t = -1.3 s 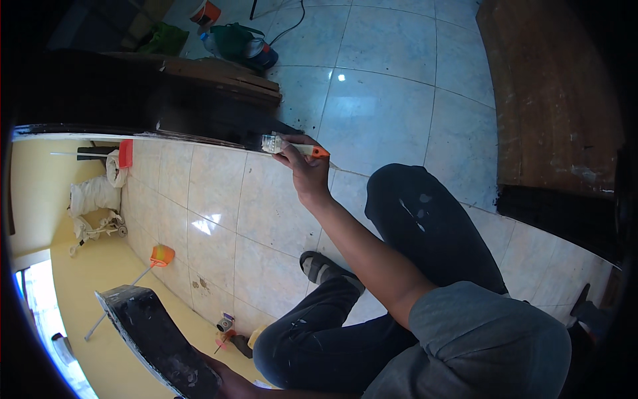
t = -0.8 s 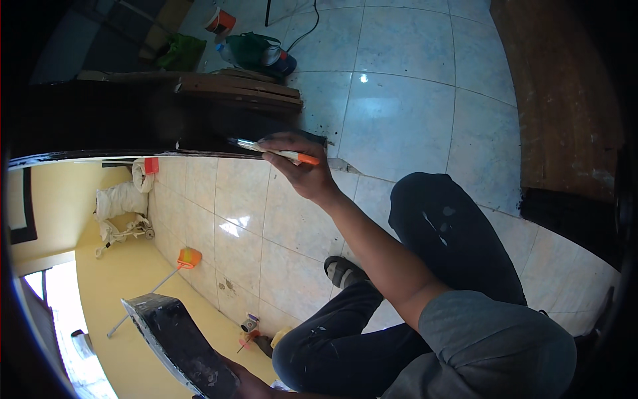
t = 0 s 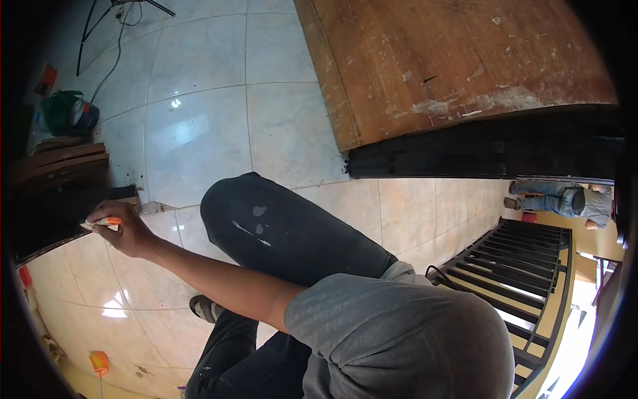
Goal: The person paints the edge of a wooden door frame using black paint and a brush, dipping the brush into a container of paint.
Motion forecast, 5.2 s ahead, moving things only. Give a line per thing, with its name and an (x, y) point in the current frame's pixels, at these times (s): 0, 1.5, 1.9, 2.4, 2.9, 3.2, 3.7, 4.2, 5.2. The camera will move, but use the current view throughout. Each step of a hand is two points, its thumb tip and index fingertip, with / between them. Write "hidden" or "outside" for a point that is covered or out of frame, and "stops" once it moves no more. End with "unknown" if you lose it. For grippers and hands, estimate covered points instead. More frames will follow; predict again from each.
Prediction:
paintbrush with orange-tipped handle: (100, 223) (104, 217) (116, 218) (103, 221) (107, 218) (102, 226) (78, 247) (71, 260) (56, 256)
right hand: (97, 229)/(95, 223) (98, 216)/(97, 211) (111, 216)/(110, 215) (98, 222)/(96, 215) (102, 220)/(99, 213) (94, 231)/(91, 223) (75, 251)/(67, 238) (71, 264)/(57, 251) (56, 263)/(44, 253)

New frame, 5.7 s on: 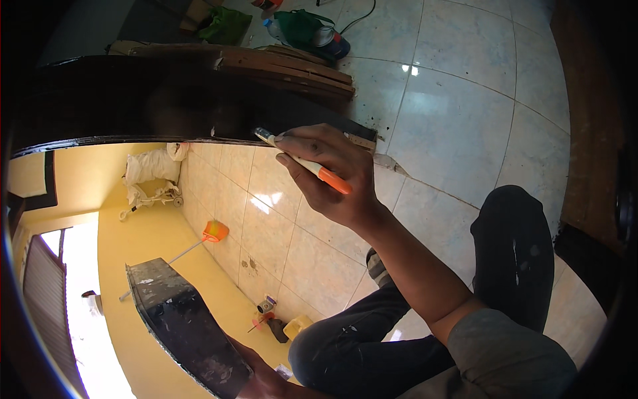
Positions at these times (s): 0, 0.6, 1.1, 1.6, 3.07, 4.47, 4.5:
paintbrush with orange-tipped handle: (297, 158) (265, 182) (229, 150) (200, 72) (176, 226) (187, 237) (175, 243)
white rectangular tub of black paint: (186, 327) (203, 333) (215, 306) (200, 300) (191, 302) (196, 252) (196, 252)
left hand: (208, 366)/(193, 343) (216, 368)/(211, 352) (246, 337)/(212, 354) (213, 357)/(202, 328) (214, 345)/(199, 314) (207, 286)/(202, 262) (208, 286)/(202, 262)
right hand: (292, 158)/(285, 141) (265, 181)/(248, 173) (225, 146)/(212, 141) (191, 80)/(211, 76) (178, 212)/(153, 218) (186, 220)/(167, 230) (170, 229)/(151, 240)

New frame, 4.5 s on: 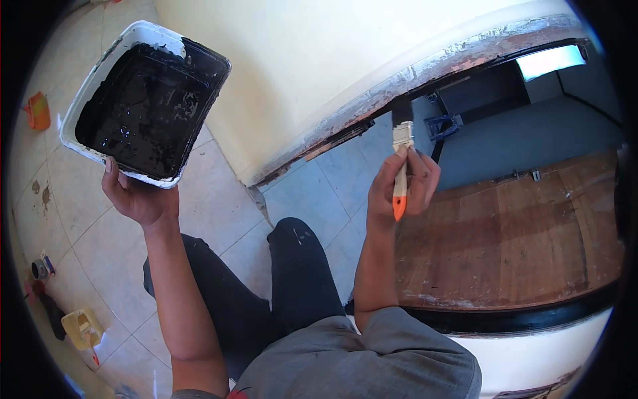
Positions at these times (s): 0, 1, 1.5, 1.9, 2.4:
paintbrush with orange-tipped handle: (402, 157) (343, 172) (376, 163) (328, 180) (350, 169)
right hand: (403, 151)/(410, 148) (344, 167)/(346, 163) (378, 157)/(380, 154) (328, 173)/(328, 170) (350, 160)/(351, 156)

